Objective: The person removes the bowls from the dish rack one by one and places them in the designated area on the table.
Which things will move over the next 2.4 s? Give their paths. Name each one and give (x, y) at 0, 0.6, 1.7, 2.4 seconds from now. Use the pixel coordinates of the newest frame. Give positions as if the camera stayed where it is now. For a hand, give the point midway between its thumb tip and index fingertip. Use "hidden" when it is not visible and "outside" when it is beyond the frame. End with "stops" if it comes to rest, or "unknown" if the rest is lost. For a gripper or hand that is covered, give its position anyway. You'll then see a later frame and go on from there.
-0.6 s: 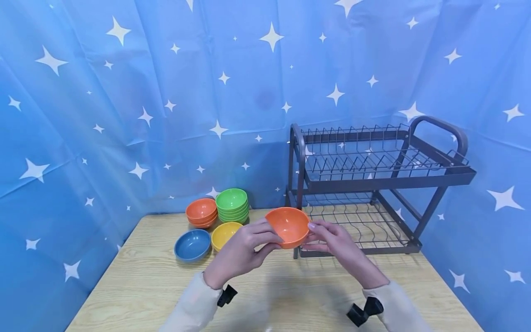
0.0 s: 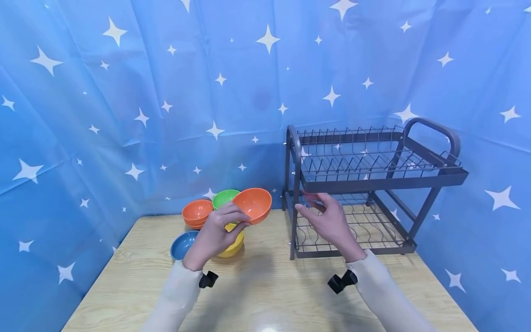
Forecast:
orange plastic bowl: (252, 206) (220, 196) (198, 204) (200, 208)
left hand: (257, 226) (227, 210) (205, 212) (209, 216)

